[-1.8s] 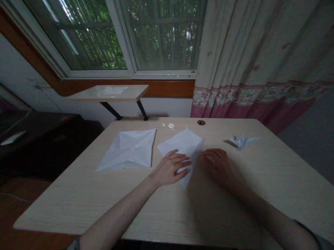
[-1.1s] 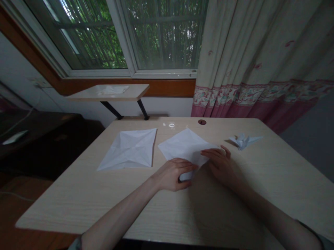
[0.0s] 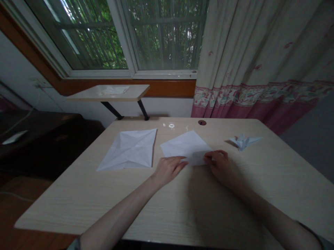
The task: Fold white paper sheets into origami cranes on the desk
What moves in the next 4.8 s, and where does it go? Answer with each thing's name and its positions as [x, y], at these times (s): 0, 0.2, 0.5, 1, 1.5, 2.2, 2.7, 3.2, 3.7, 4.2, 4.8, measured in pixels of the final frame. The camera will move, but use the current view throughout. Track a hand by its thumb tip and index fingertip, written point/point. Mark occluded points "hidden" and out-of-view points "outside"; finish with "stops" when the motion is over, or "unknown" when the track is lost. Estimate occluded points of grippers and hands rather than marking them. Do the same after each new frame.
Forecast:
white square paper sheet: [187, 149] [187, 149] [188, 147] [187, 146] [187, 149] [188, 148] [192, 148] [196, 150] [198, 151] stops
left hand: [187, 164]/[186, 159] [184, 158]/[182, 150] [182, 159]/[189, 150] [187, 167]/[194, 159] [188, 169]/[194, 164] [185, 167]/[192, 163] [182, 163]/[187, 159] [183, 165]/[190, 161] [182, 165]/[190, 161] [183, 165]/[189, 161] [183, 161]/[186, 161]
right hand: [207, 158]/[204, 159] [206, 157]/[204, 158] [205, 159]/[203, 158] [206, 160]/[202, 159] [206, 159]/[199, 153] [205, 162]/[198, 156] [201, 165]/[197, 162] [202, 168]/[199, 168] [204, 165]/[196, 160] [204, 166]/[194, 160] [202, 168]/[192, 163]

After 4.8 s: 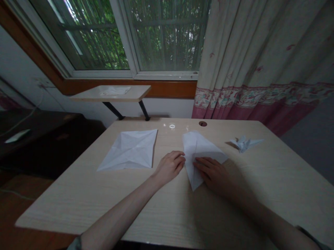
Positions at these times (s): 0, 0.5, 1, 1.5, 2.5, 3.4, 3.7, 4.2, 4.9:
left hand: [184, 162]/[186, 162] [183, 160]/[181, 161] [183, 161]/[180, 161] [184, 163]/[180, 163] [189, 179]/[181, 176] [193, 192]/[182, 187] [194, 196]/[182, 188] [192, 179]/[178, 179] [183, 161]/[175, 166]

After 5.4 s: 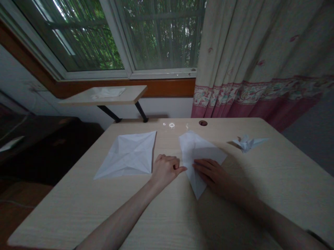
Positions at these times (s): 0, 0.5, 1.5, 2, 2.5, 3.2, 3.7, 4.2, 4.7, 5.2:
white square paper sheet: [197, 156] [195, 155] [194, 157] [194, 156] [194, 156] [191, 164] [189, 168] [189, 167] [191, 164] [192, 166]
left hand: [187, 169]/[177, 170] [184, 165]/[185, 161] [190, 185]/[195, 165] [191, 187]/[197, 166] [191, 186]/[197, 166] [174, 155]/[175, 145] [172, 154]/[172, 143] [181, 158]/[182, 150] [184, 161]/[183, 158] [184, 165]/[185, 159]
right hand: [202, 174]/[192, 167] [203, 171]/[196, 162] [217, 155]/[215, 150] [209, 163]/[212, 144] [221, 154]/[221, 141] [212, 183]/[202, 162] [206, 186]/[200, 160] [201, 182]/[195, 162] [204, 170]/[195, 157] [203, 170]/[195, 160]

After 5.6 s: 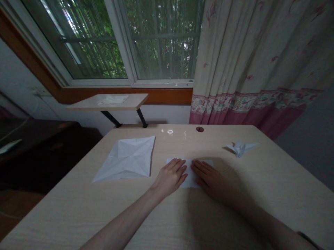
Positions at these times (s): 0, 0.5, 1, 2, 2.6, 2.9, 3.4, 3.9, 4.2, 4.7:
white square paper sheet: [190, 173] [190, 173] [190, 173] [190, 173] [190, 173] [192, 173] [192, 173] [195, 179] [195, 176] [193, 166]
left hand: [187, 174]/[187, 167] [187, 176]/[190, 164] [186, 176]/[186, 161] [185, 170]/[186, 166] [189, 178]/[188, 171] [186, 182]/[188, 178] [181, 168]/[184, 166] [179, 169]/[184, 164] [177, 166]/[181, 164] [182, 167]/[183, 157]
right hand: [198, 178]/[191, 167] [196, 179]/[190, 165] [197, 181]/[192, 164] [196, 191]/[192, 164] [198, 181]/[192, 169] [200, 178]/[194, 172] [202, 177]/[197, 168] [211, 167]/[207, 162] [212, 165]/[208, 162] [207, 164]/[203, 156]

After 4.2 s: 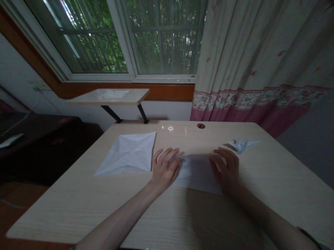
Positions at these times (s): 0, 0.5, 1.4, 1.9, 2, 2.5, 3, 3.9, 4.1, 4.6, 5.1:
white square paper sheet: [195, 172] [194, 161] [194, 163] [194, 162] [194, 162] [194, 162] [193, 166] [183, 168] [183, 168] [186, 166] [189, 165]
left hand: [177, 162]/[182, 160] [182, 163]/[184, 153] [188, 175]/[189, 159] [190, 180]/[188, 159] [190, 181]/[188, 159] [191, 183]/[188, 159] [191, 179]/[192, 165] [171, 153]/[173, 146] [175, 157]/[180, 150] [182, 162]/[182, 157] [185, 167]/[183, 166]
right hand: [212, 161]/[208, 158] [208, 160]/[204, 152] [207, 161]/[206, 149] [211, 159]/[214, 144] [211, 159]/[215, 144] [213, 157]/[216, 145] [214, 171]/[208, 149] [196, 188]/[189, 166] [195, 186]/[187, 171] [198, 173]/[192, 168] [200, 169]/[196, 161]

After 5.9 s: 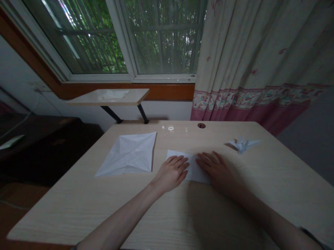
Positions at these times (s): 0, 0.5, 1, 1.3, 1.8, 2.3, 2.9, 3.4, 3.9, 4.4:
white square paper sheet: [192, 167] [193, 167] [192, 168] [192, 168] [191, 168] [192, 168] [192, 167] [193, 165] [196, 159] [196, 163]
left hand: [187, 172]/[190, 165] [190, 177]/[191, 161] [189, 172]/[190, 160] [190, 174]/[192, 160] [189, 174]/[189, 158] [190, 183]/[189, 162] [191, 181]/[190, 174] [186, 174]/[189, 170] [179, 161]/[181, 155] [176, 158]/[183, 152]
right hand: [211, 170]/[196, 161] [212, 169]/[198, 160] [200, 173]/[193, 160] [199, 174]/[193, 159] [197, 178]/[194, 159] [199, 181]/[194, 161] [201, 180]/[195, 165] [202, 177]/[194, 171] [213, 160]/[209, 156] [217, 157]/[212, 153]

